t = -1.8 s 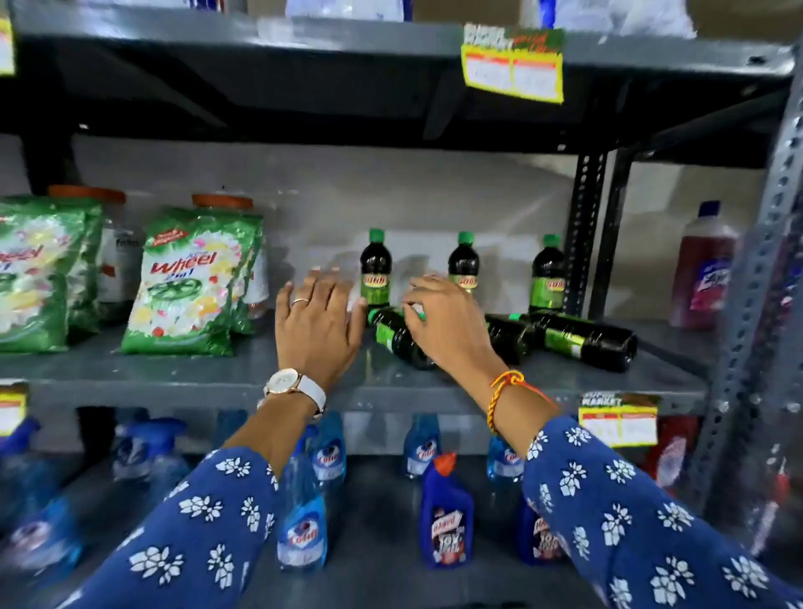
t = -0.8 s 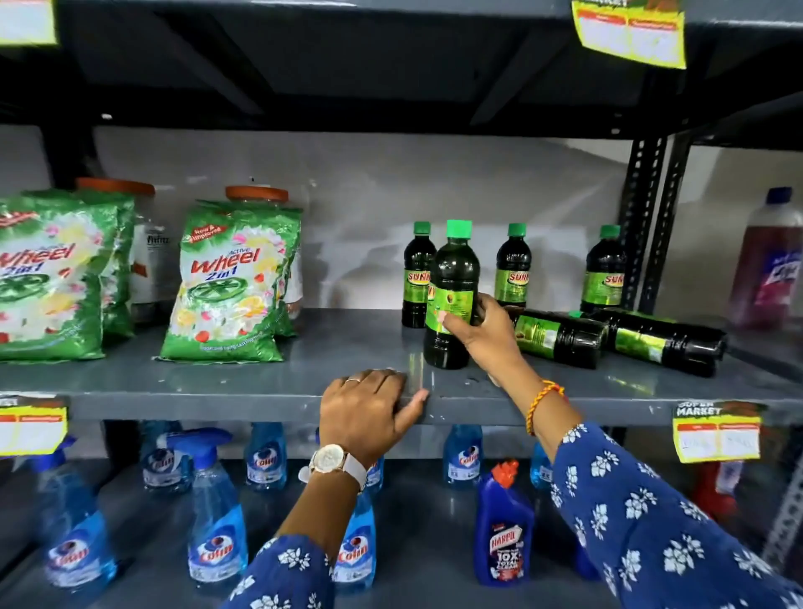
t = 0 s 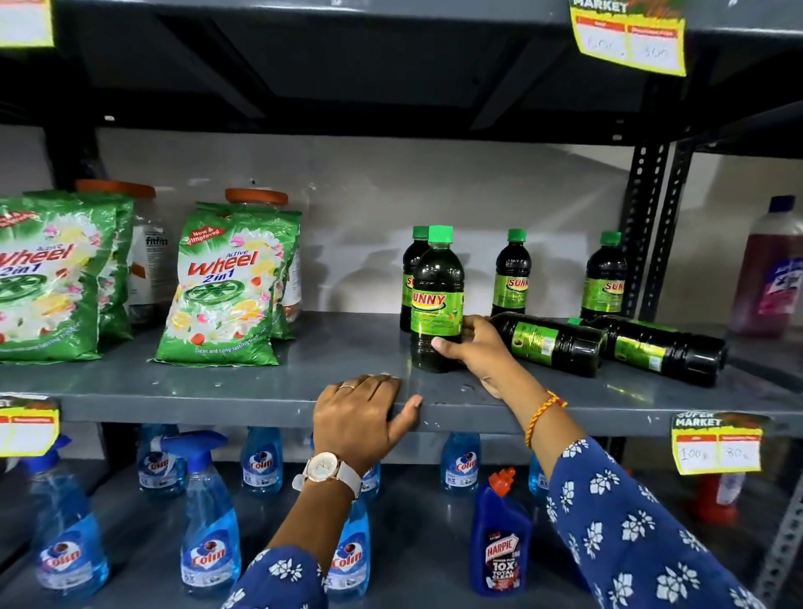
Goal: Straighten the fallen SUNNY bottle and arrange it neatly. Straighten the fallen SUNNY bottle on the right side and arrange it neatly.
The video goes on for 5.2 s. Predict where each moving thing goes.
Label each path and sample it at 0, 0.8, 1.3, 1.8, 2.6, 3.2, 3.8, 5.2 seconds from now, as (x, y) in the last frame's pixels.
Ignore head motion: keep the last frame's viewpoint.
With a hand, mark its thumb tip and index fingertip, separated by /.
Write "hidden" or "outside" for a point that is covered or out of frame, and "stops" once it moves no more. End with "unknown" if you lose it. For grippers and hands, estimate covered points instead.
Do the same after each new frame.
dark SUNNY bottle with green cap: (545, 343) (545, 343) (545, 343) (545, 343) (572, 308) (567, 308) (565, 305) (556, 314)
left hand: (414, 385)/(392, 385) (414, 388)/(389, 385) (413, 390)/(388, 391) (500, 406)/(475, 373) (563, 404)/(519, 394) (539, 391)/(519, 389) (542, 390)/(519, 393) (714, 390)/(674, 387)
right hand: (431, 346)/(445, 324) (423, 353)/(434, 328) (434, 371)/(441, 343) (511, 317)/(533, 295) (551, 317)/(557, 308) (547, 353)/(555, 321) (549, 353)/(567, 328) (634, 339)/(656, 324)

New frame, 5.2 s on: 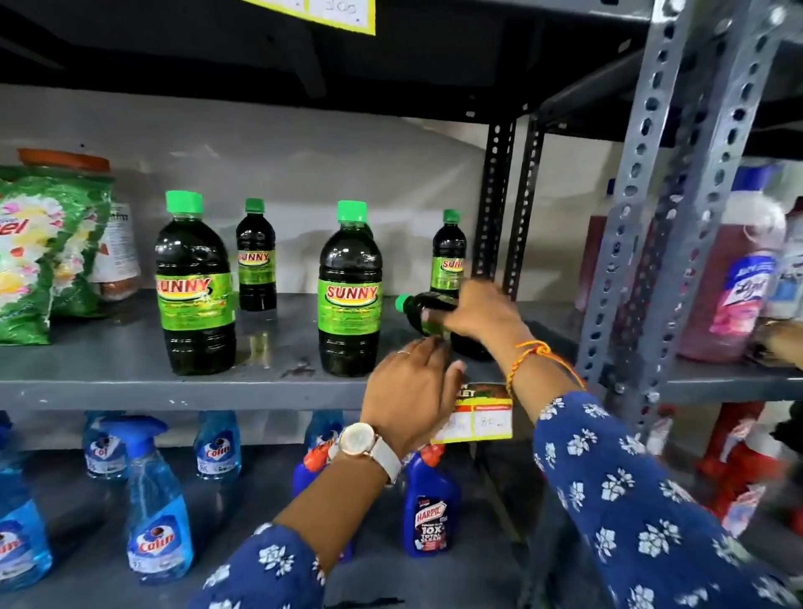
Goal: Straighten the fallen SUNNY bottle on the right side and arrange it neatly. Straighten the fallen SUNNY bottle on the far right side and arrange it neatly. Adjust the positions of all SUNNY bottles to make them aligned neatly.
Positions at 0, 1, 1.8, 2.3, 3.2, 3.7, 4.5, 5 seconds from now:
dark SUNNY bottle with green cap: (454, 321) (466, 283) (460, 281) (474, 292) (468, 292) (476, 294) stops
left hand: (458, 362)/(445, 360) (441, 359)/(440, 341) (444, 360)/(441, 352) (440, 361)/(435, 361) (434, 350)/(428, 346) (236, 324)/(132, 286) (229, 342)/(176, 349) (282, 336)/(203, 285)
right hand: (422, 315)/(456, 300) (451, 326)/(475, 301) (452, 330)/(469, 306) (470, 345)/(475, 319) (460, 342)/(469, 315) (299, 354)/(363, 306) (308, 356)/(366, 317) (372, 323)/(442, 277)

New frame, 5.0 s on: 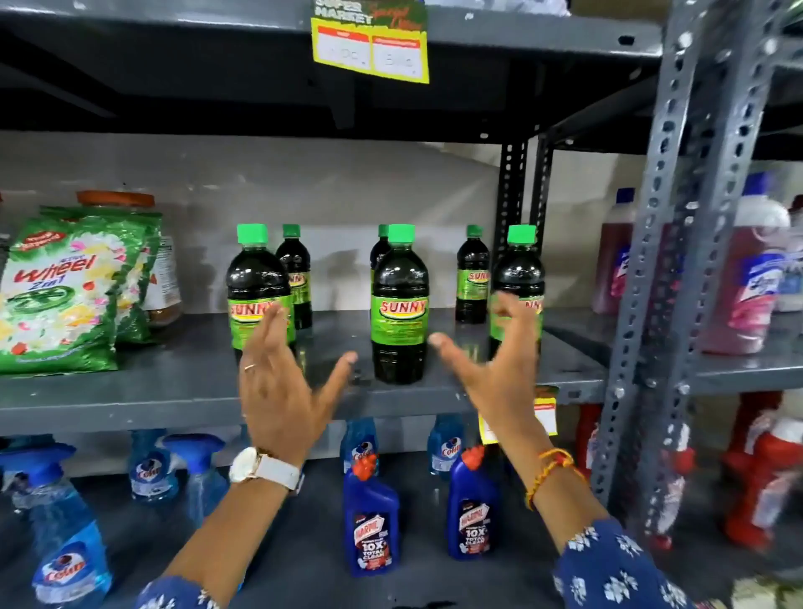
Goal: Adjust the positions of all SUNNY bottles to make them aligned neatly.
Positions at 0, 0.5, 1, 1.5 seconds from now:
left hand: (351, 349)/(277, 307) (436, 354)/(369, 337) (436, 351)/(371, 337) (428, 351)/(355, 311)
right hand: (433, 333)/(490, 289) (503, 372)/(515, 327) (505, 372)/(517, 328) (518, 327)/(553, 288)

